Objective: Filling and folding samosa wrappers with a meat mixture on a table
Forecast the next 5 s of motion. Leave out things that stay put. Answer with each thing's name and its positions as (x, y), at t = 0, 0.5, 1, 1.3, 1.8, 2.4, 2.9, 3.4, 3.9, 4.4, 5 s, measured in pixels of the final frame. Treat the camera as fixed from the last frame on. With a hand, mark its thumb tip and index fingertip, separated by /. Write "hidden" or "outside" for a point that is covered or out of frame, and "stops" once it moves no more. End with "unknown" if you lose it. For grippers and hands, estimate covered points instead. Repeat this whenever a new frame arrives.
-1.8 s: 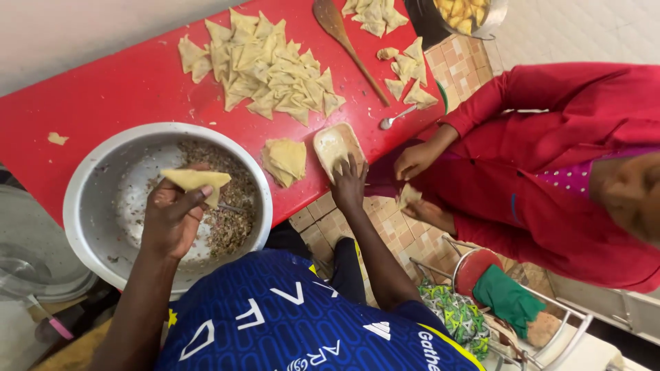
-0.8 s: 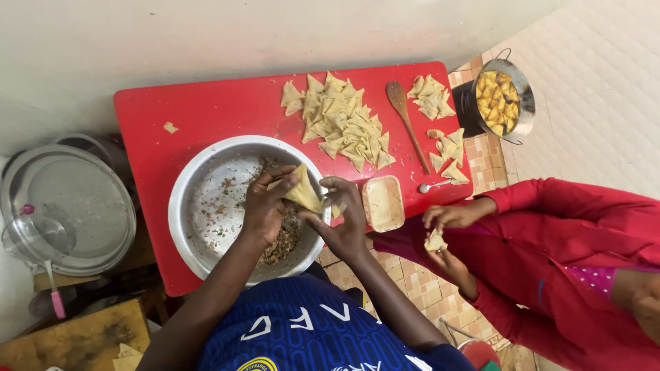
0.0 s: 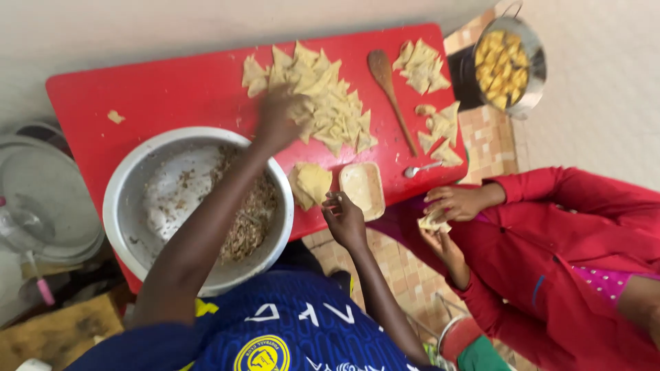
large metal bowl of meat filling: (198, 211) (200, 206) (205, 161) (207, 170) stops
metal filling spoon: (231, 206) (231, 206) (231, 206) (231, 206) (231, 206) (231, 206) (216, 191) (203, 177) (198, 174) (193, 170) (206, 170)
samosa wrapper: hidden hidden hidden (314, 184) (318, 178) (274, 186) (209, 208) (142, 225) (129, 197) (122, 180) (129, 176)
left hand: (308, 122)/(307, 96) (151, 261)/(138, 252) (132, 158)/(130, 137) (162, 159)/(118, 139) (314, 229)/(323, 211) (271, 212)/(268, 171) (212, 204)/(171, 178) (163, 258)/(140, 207) (153, 211)/(122, 180) (153, 192)/(101, 175) (150, 182)/(110, 160)
right hand: (323, 208)/(328, 196) (286, 212)/(290, 210) (319, 201)/(320, 186) (323, 195)/(324, 179) (340, 164)/(335, 153) (291, 184)/(300, 162) (214, 212)/(219, 193) (224, 195)/(238, 202) (216, 183)/(232, 162) (209, 182)/(221, 179) (221, 171)/(224, 164)

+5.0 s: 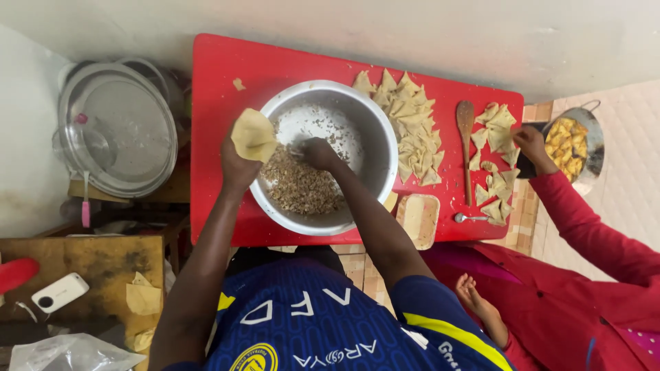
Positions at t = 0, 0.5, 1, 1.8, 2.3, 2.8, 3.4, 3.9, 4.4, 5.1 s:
metal filling spoon: (295, 153) (347, 150) hidden hidden hidden hidden hidden hidden hidden hidden
samosa wrapper: (254, 137) (302, 153) (309, 182) (328, 178) (337, 187) (375, 200) (362, 183) (377, 212) (373, 190) (395, 126)
left hand: (270, 148)/(247, 119) (301, 175)/(295, 142) (320, 208)/(315, 153) (338, 207)/(334, 181) (349, 206)/(349, 198) (378, 198)/(379, 192) (369, 197)/(373, 178) (382, 225)/(387, 203) (380, 188)/(375, 167) (405, 151)/(409, 140)
right hand: (300, 158)/(302, 152) (359, 167)/(360, 157) (321, 193)/(319, 191) (345, 212)/(350, 177) (344, 197)/(354, 183) (381, 210)/(395, 198) (390, 236)/(397, 228) (415, 239)/(436, 244) (362, 211)/(397, 195) (375, 209)/(388, 197)

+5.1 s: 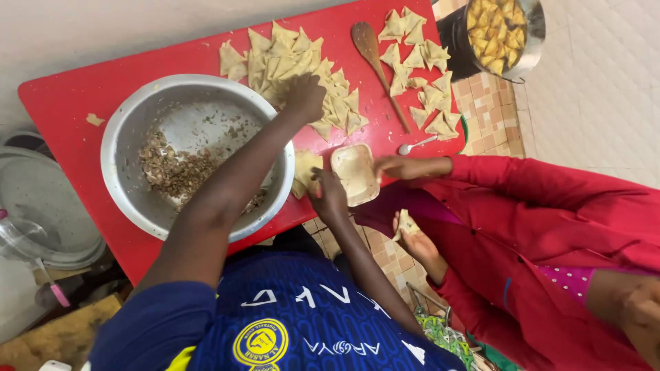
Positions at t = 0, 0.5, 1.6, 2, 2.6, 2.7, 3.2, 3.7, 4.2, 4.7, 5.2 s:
samosa wrapper: hidden (306, 176) (312, 172) (323, 152) (263, 176) (257, 180) (208, 214) (166, 214) (175, 220) (153, 221) (128, 201)
left hand: (320, 110)/(321, 97) (259, 160)/(259, 148) (319, 212)/(316, 202) (320, 216)/(322, 198) (254, 199)/(247, 170) (243, 194)/(234, 174) (224, 218)/(201, 182) (189, 255)/(173, 201) (209, 225)/(198, 190) (204, 230)/(191, 197) (163, 237)/(140, 185)
right hand: (304, 187)/(312, 169) (305, 191)/(303, 164) (319, 165)/(311, 155) (343, 135)/(338, 123) (278, 174)/(282, 154) (262, 182)/(267, 160) (205, 203)/(210, 201) (217, 165)/(222, 164) (136, 204)/(136, 178) (98, 197)/(88, 187) (247, 193)/(250, 190)

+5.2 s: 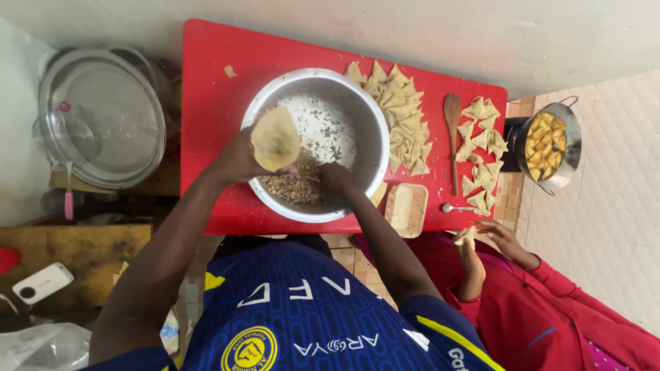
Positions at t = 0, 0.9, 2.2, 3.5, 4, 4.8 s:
metal filling spoon: (307, 177) (345, 134) hidden hidden (311, 151) (311, 151)
samosa wrapper: (275, 140) (296, 136) (331, 171) (328, 173) (350, 179) (371, 183)
left hand: (289, 182)/(286, 132) (302, 165)/(299, 119) (334, 189)/(343, 164) (338, 202)/(355, 173) (349, 178)/(351, 169) (372, 192)/(380, 178)
right hand: (318, 180)/(318, 180) (362, 152)/(356, 142) (342, 147)/(348, 130) (340, 183)/(340, 179) (400, 194)/(402, 188) (448, 211)/(456, 206)

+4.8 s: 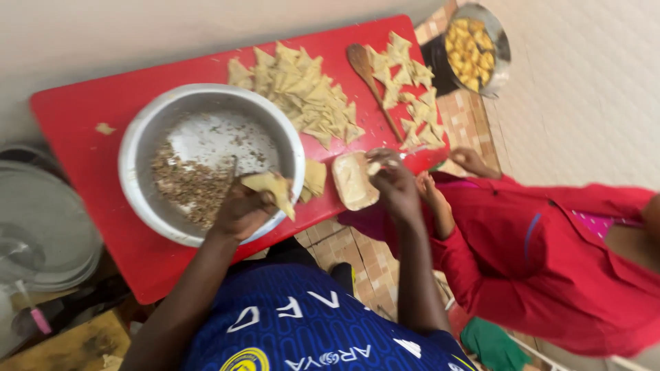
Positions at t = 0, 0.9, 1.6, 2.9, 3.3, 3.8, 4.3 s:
metal filling spoon: (233, 170) (233, 170) (233, 170) (233, 170) (233, 170) (232, 160) (218, 170)
samosa wrapper: (270, 190) (292, 173) (301, 101) hidden hidden hidden hidden
samosa wrapper: hidden hidden (306, 173) (224, 190) (177, 201) (135, 195) (162, 176)
left hand: (275, 199)/(278, 180) (300, 187)/(295, 162) (317, 123)/(316, 100) (224, 193)/(203, 161) (205, 242)/(185, 199) (162, 217)/(137, 192) (183, 199)/(153, 164)
right hand: (368, 178)/(371, 171) (291, 191)/(309, 165) (306, 187)/(306, 166) (224, 185)/(229, 171) (218, 158)/(216, 148) (238, 154)/(238, 151) (244, 167)/(239, 168)

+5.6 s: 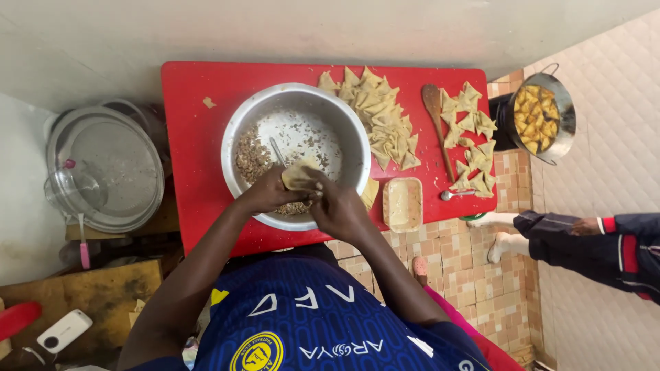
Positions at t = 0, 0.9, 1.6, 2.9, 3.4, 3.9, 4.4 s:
samosa wrapper: (300, 175) (321, 191) (334, 184) (390, 116) hidden hidden hidden
samosa wrapper: hidden hidden hidden (364, 190) (364, 190) (372, 191) (339, 181)
left hand: (313, 200)/(311, 189) (328, 188)/(330, 178) (344, 189)/(345, 170) (394, 137)/(398, 127) (356, 180)/(355, 170) (360, 221)/(368, 213) (324, 188)/(317, 169)
right hand: (314, 206)/(304, 175) (379, 198)/(382, 185) (414, 211)/(418, 196) (388, 193)/(390, 187) (368, 203)/(366, 179) (394, 171)/(398, 156) (349, 184)/(356, 172)

